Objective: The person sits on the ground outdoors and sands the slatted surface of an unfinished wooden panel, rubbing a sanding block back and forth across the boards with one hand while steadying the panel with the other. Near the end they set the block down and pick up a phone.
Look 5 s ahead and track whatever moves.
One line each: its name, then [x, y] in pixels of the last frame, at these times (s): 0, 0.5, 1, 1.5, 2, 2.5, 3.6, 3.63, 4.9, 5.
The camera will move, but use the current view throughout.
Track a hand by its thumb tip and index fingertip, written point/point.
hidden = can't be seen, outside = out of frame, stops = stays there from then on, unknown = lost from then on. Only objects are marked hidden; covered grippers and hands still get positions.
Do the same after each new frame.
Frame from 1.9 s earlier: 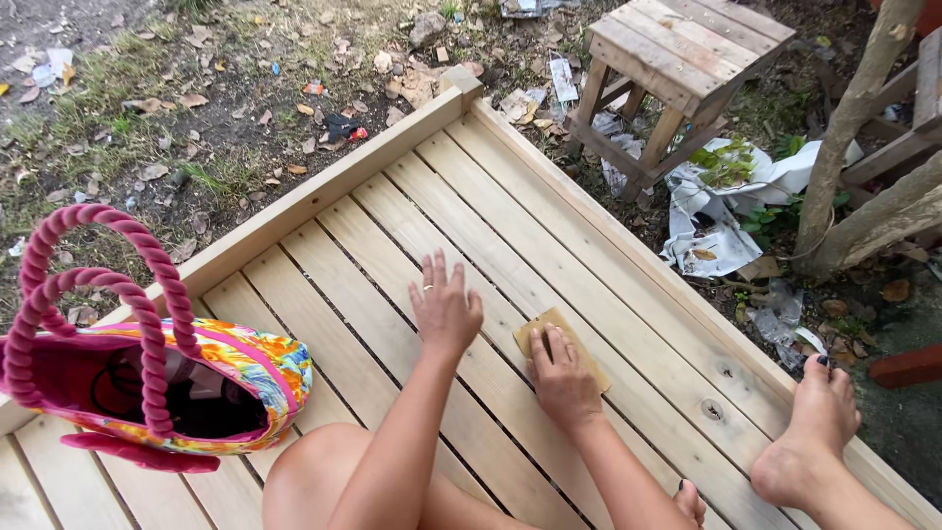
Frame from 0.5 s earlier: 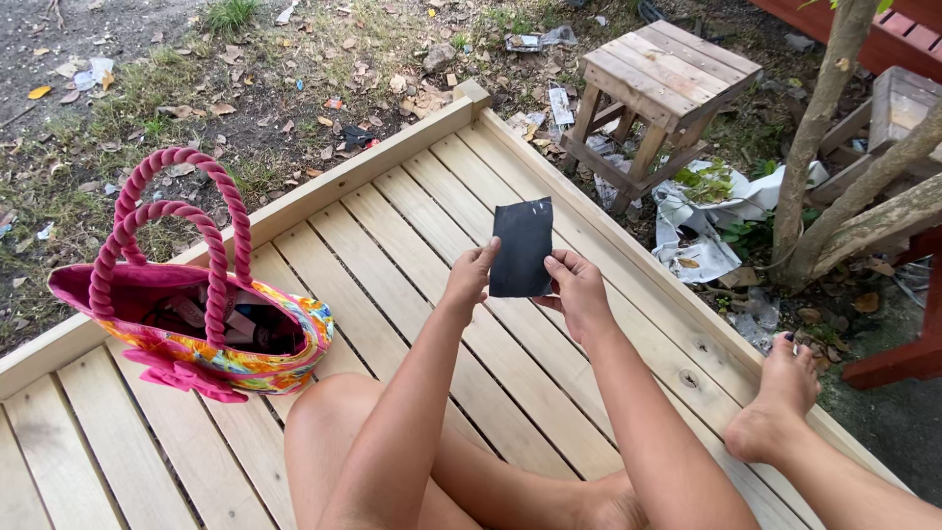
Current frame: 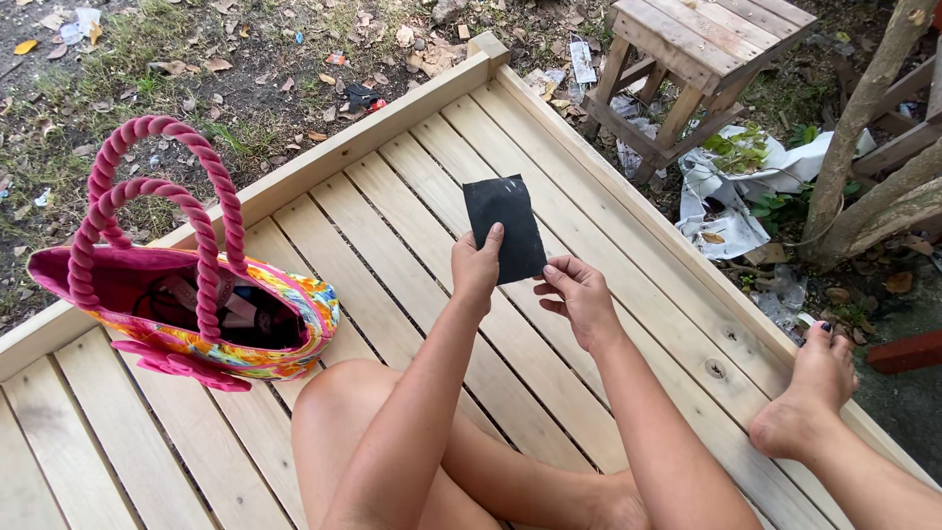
sandpaper sheet, black with tan backing: [503, 228] [463, 226] [526, 277] [513, 256] [498, 197] [453, 240] [488, 262] [489, 262] [494, 223] [493, 219]
left hand: [499, 222]/[507, 231] [464, 243]/[461, 213] [526, 300]/[531, 259] [517, 278]/[516, 244] [493, 215]/[490, 208] [461, 255]/[469, 227] [507, 281]/[504, 253] [507, 280]/[505, 251] [513, 239]/[509, 214] [511, 235]/[509, 209]
right hand: [548, 268]/[544, 269] [573, 269]/[585, 255] [574, 312]/[588, 271] [579, 307]/[588, 271] [632, 128]/[695, 73] [573, 230]/[601, 174] [548, 272]/[560, 240] stops

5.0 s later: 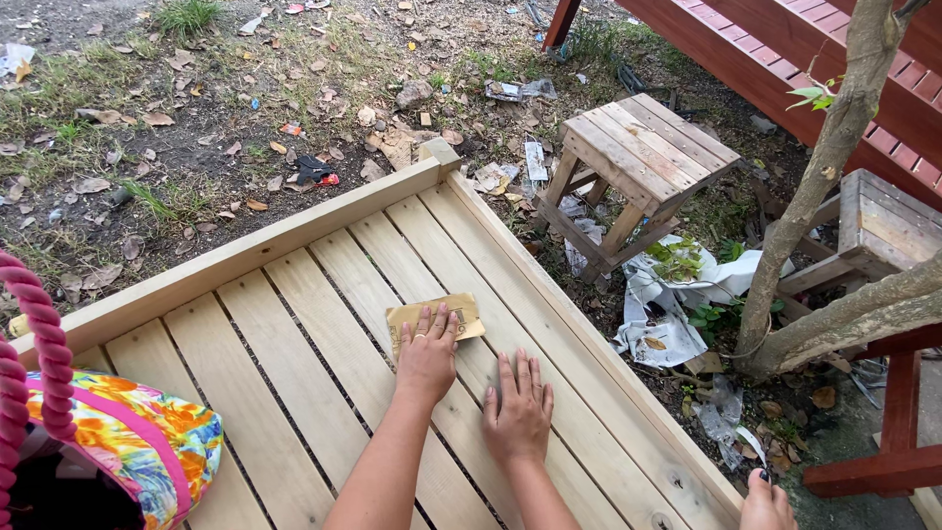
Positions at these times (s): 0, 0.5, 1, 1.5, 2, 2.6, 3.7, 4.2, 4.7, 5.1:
sandpaper sheet, black with tan backing: [434, 322] [427, 277] [426, 290] [431, 365] [432, 336] [435, 316] [517, 328] [498, 387] [477, 363] [476, 371]
left hand: [452, 341]/[452, 312] [447, 295]/[447, 267] [445, 308]/[444, 277] [451, 386]/[449, 352] [447, 357]/[449, 322] [456, 335]/[453, 305] [528, 353]/[536, 317] [501, 423]/[516, 382] [450, 347]/[458, 347] [453, 339]/[462, 346]
right hand: [492, 389]/[505, 354] [492, 395]/[506, 358] [492, 393]/[505, 356] [492, 388]/[505, 353] [490, 391]/[503, 355] [492, 392]/[507, 356] [547, 403]/[565, 369] [544, 391]/[567, 360] [486, 372]/[477, 360] [463, 383]/[453, 375]

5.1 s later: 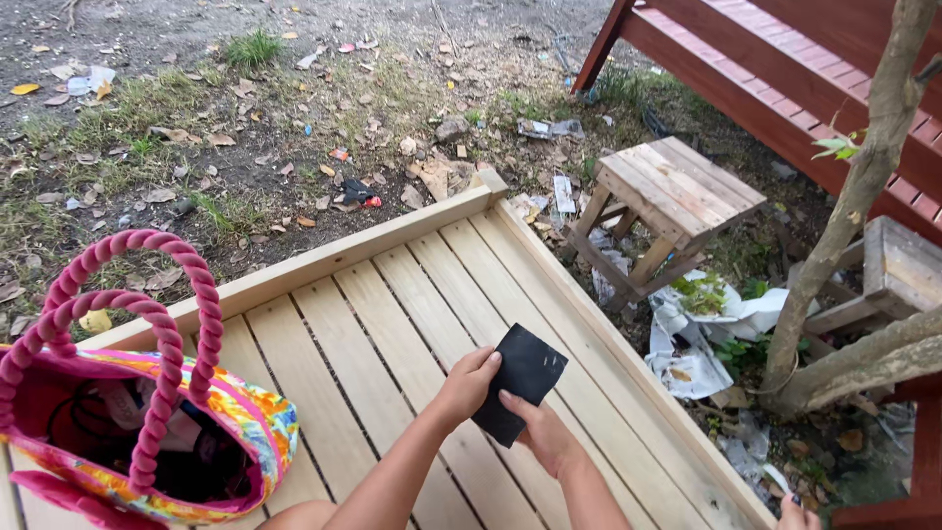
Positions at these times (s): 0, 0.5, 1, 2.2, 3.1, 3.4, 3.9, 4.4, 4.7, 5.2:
sandpaper sheet, black with tan backing: [518, 384] [590, 373] [543, 426] [530, 349] [518, 354] [512, 367] [528, 361] [543, 418] [500, 336] [530, 425]
left hand: [498, 352]/[504, 360] [485, 377]/[464, 347] [471, 381]/[448, 335] [467, 384]/[445, 335] [466, 385]/[445, 336] [466, 385]/[446, 336] [467, 385]/[446, 336] [469, 384]/[448, 335] [467, 391]/[446, 339] [470, 384]/[449, 335]
right hand: [506, 394]/[494, 388] [568, 384]/[572, 368] [523, 448]/[563, 412] [515, 367]/[533, 344] [534, 363]/[539, 360] [497, 385]/[523, 355] [516, 372]/[535, 336] [527, 435]/[546, 395] [496, 350]/[521, 313] [528, 446]/[542, 398]

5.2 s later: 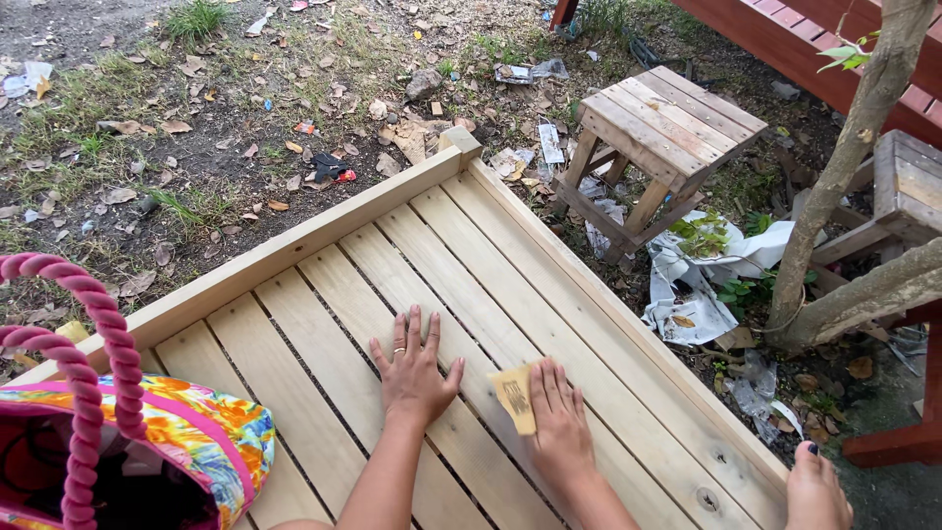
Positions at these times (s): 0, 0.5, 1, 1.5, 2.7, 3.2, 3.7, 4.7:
sandpaper sheet, black with tan backing: [527, 395] [506, 370] [512, 368] [491, 372] [504, 455] [477, 390] stops
left hand: [460, 361]/[433, 312] [460, 362]/[433, 314] [459, 361]/[431, 312] [453, 363]/[430, 315] [437, 349]/[431, 312] [439, 350]/[431, 313] [447, 352]/[431, 312] [454, 354]/[430, 311]
right hand: [527, 416]/[538, 366] [508, 388]/[526, 340] [512, 392]/[520, 343] [501, 392]/[507, 343] [503, 473]/[504, 418] [473, 408]/[486, 361] stops

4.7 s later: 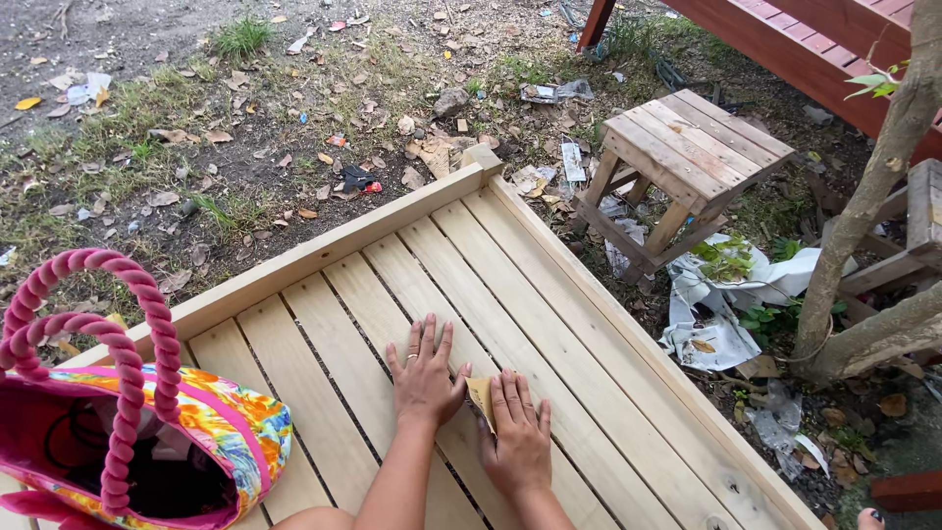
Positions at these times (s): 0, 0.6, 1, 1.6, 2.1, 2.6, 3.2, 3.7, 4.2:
sandpaper sheet, black with tan backing: [490, 399] [479, 397] [475, 397] [512, 375] [507, 330] [493, 329] [548, 464] [535, 301] [557, 411]
right hand: [485, 422]/[499, 377] [478, 421]/[490, 375] [478, 419]/[486, 380] [518, 400]/[525, 355] [511, 358]/[512, 320] [503, 354]/[502, 316] [561, 488]/[565, 440] [532, 321]/[538, 293] [570, 438]/[569, 394]

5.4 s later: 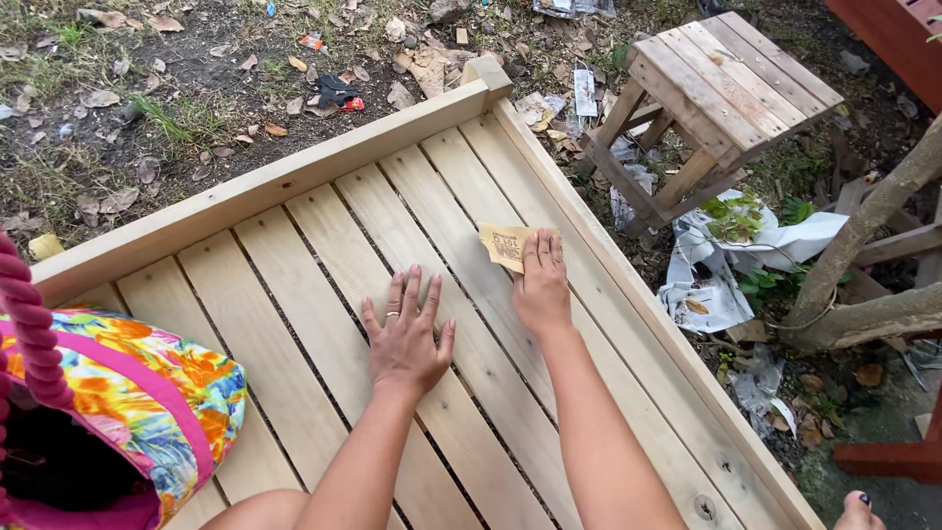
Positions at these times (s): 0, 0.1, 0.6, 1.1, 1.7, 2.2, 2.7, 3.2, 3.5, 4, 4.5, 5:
sandpaper sheet, black with tan backing: [515, 246] [517, 247] [514, 297] [510, 329] [509, 329] [505, 330] [506, 309] [530, 345] [532, 383] [509, 273] [516, 383] [495, 266]
right hand: [520, 270]/[536, 234] [519, 271]/[534, 235] [521, 320]/[525, 280] [513, 345]/[526, 303] [502, 347]/[522, 301] [504, 345]/[523, 303] [506, 326]/[518, 283] [521, 365]/[526, 326] [526, 400]/[541, 354] [500, 296]/[520, 249] [516, 402]/[528, 353] [485, 285]/[510, 241]

